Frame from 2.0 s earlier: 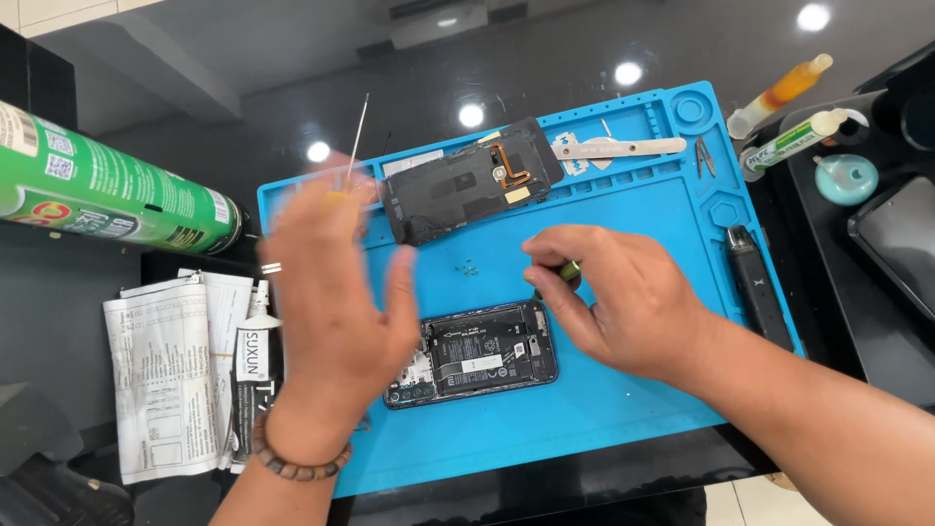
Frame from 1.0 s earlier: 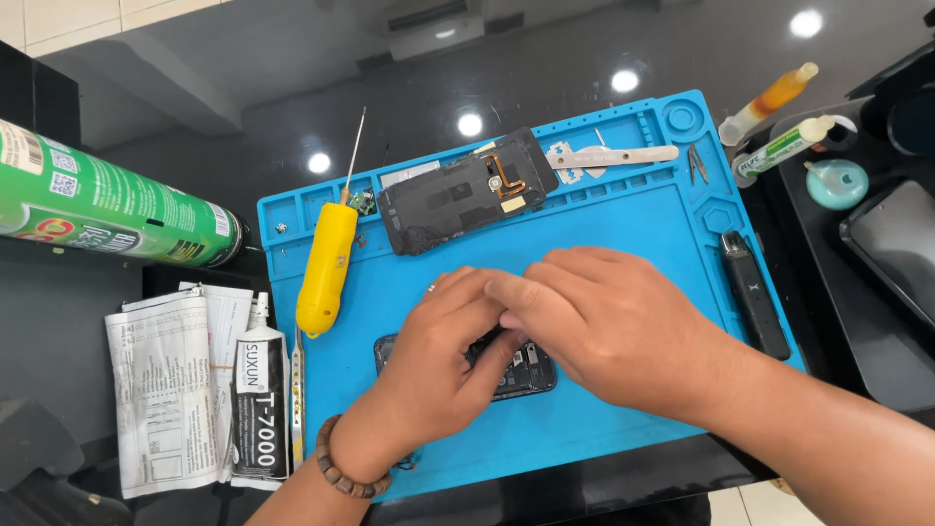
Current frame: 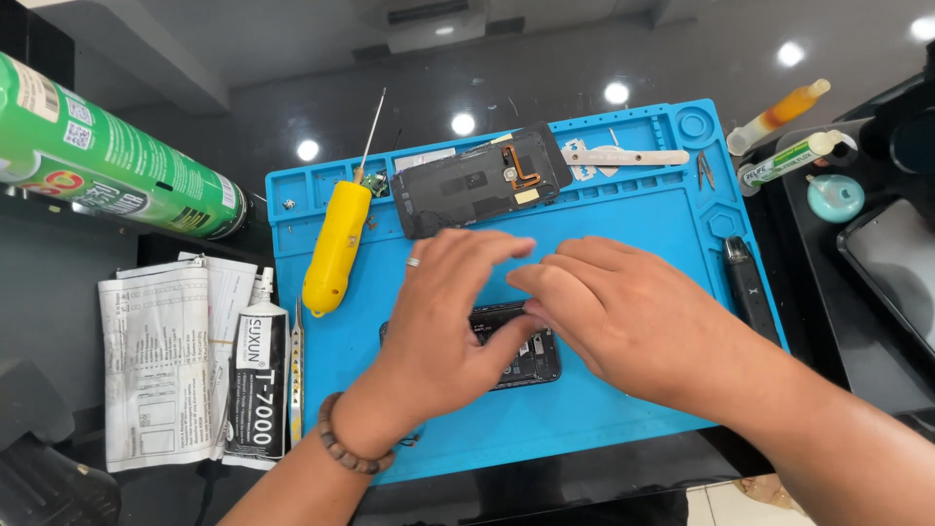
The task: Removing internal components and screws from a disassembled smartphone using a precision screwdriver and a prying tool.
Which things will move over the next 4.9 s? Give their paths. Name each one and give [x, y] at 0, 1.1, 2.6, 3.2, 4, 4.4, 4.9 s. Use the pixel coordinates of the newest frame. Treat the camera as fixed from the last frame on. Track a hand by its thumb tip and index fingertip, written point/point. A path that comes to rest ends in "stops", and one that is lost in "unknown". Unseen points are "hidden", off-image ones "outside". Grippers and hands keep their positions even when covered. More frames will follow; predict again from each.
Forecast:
green precision screwdriver: hidden [542, 294] [547, 298] hidden hidden hidden [581, 285]
left hand: [544, 312]/[525, 268] [532, 400]/[497, 312] [528, 400]/[498, 322] [543, 360]/[510, 314] [537, 310]/[519, 316] [541, 310]/[523, 312] [545, 306]/[525, 312]
right hand: [533, 301]/[522, 284] [537, 302]/[530, 281] [545, 304]/[535, 276] [528, 309]/[539, 276] [533, 310]/[555, 281] [537, 306]/[562, 286] [575, 292]/[570, 279]

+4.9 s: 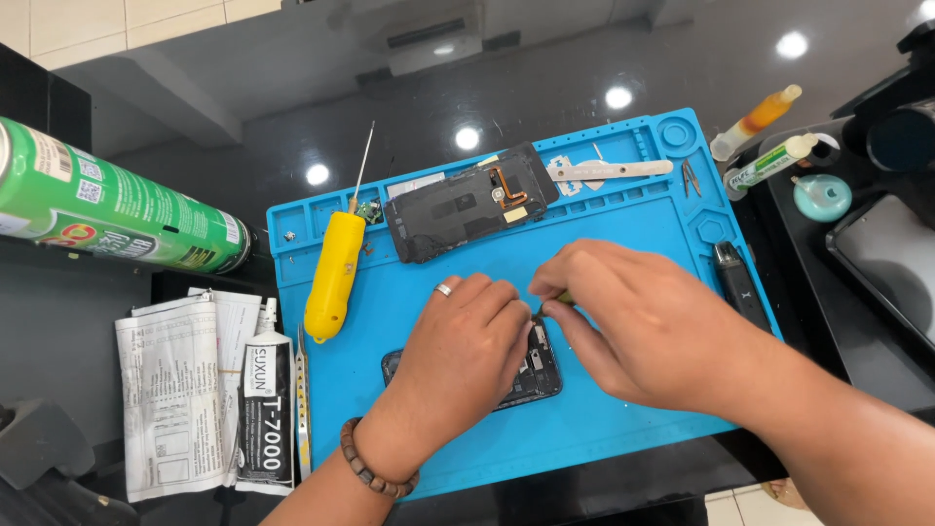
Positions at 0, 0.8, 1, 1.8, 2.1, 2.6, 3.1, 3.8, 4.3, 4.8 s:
green precision screwdriver: [562, 298] [557, 296] [555, 296] hidden hidden hidden hidden hidden [536, 322] [538, 318]
opened black smartphone: [472, 368] [471, 370] [471, 370] [471, 370] [471, 370] [480, 373] [480, 375] [473, 372] [450, 372] [449, 369]
left hand: [535, 318]/[517, 324] [450, 288]/[457, 270] [456, 287]/[466, 265] [463, 285]/[471, 258] [460, 285]/[472, 259] [543, 326]/[560, 321] [534, 334]/[554, 320] [532, 313]/[536, 328] [489, 321]/[508, 283] [494, 321]/[501, 312]
right hand: [557, 305]/[551, 293] [546, 301]/[546, 287] [543, 302]/[547, 289] [534, 303]/[540, 292] [532, 306]/[538, 292] [561, 315]/[572, 332] [523, 333]/[539, 312] [515, 326]/[520, 285] [545, 317]/[543, 323] [543, 319]/[524, 301]

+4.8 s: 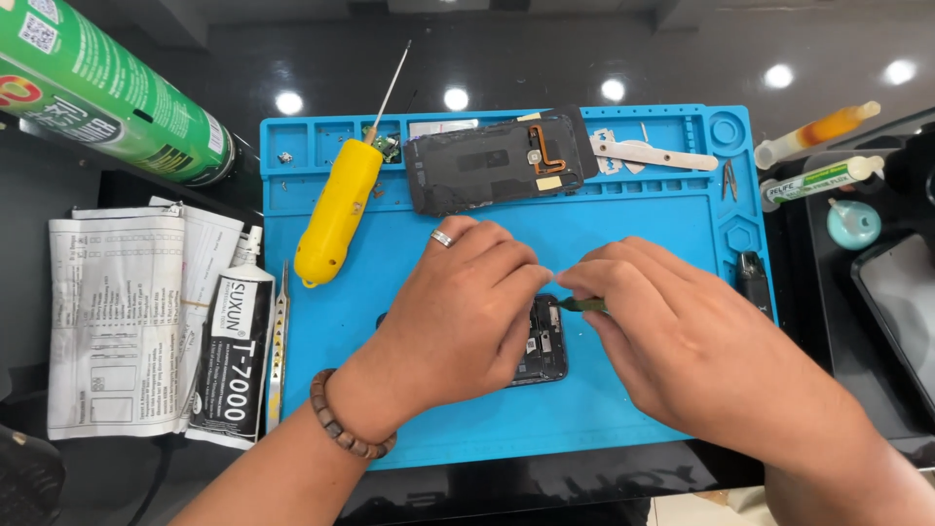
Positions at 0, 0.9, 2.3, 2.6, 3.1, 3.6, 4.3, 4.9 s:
green precision screwdriver: [587, 305] [596, 299] [668, 256] [666, 251] [616, 297] [603, 308] hidden hidden
left hand: [528, 300]/[536, 290] [563, 304]/[546, 309] [550, 287]/[544, 308] [546, 289]/[541, 298] [481, 239]/[483, 240] [485, 235]/[498, 233] [577, 339]/[537, 340] [528, 344]/[542, 309]
right hand: [592, 307]/[575, 283] [570, 305]/[595, 275] [638, 232]/[661, 213] [642, 227]/[660, 207] [585, 291]/[582, 268] [575, 303]/[568, 283] [579, 344]/[556, 338] [578, 341]/[550, 327]

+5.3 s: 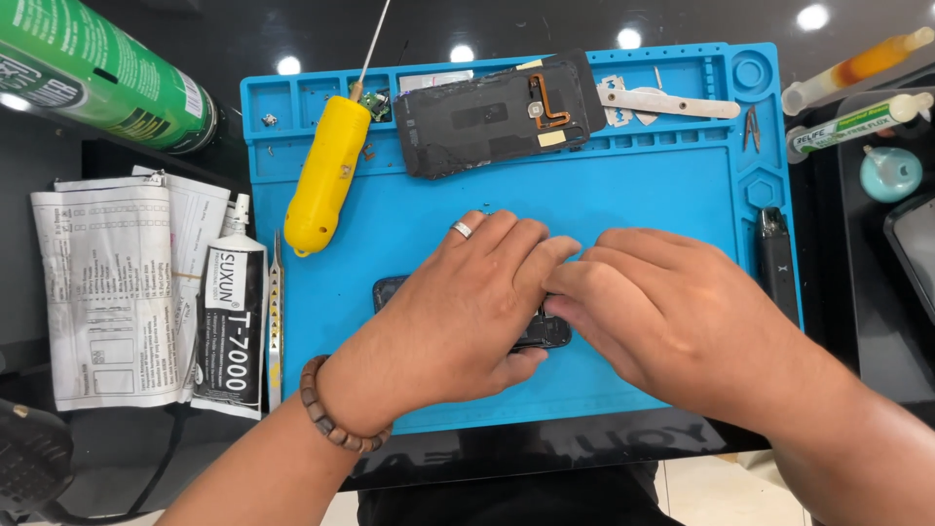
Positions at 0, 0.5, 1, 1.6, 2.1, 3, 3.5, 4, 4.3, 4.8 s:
green precision screwdriver: hidden hidden [581, 274] [591, 272] [622, 263] [646, 244] [620, 255] hidden hidden hidden
opened black smartphone: [472, 311] [473, 287] [475, 288] [478, 290] [480, 291] [480, 291] [480, 287] [479, 288] [476, 291] [469, 292]
left hand: [545, 358]/[569, 251] [546, 338]/[570, 226] [550, 295]/[539, 269] [557, 280]/[550, 276] [560, 279]/[540, 278] [486, 216]/[503, 181] [559, 347]/[575, 254] [554, 340]/[572, 250] [564, 339]/[560, 283] [597, 302]/[569, 306]
right hand: [556, 299]/[568, 287] [555, 275]/[591, 272] [566, 275]/[572, 260] [570, 281]/[583, 259] [612, 273]/[602, 257] [629, 227]/[621, 211] [602, 251]/[592, 234] [590, 266]/[581, 254] [583, 289]/[572, 279] [594, 309]/[594, 315]

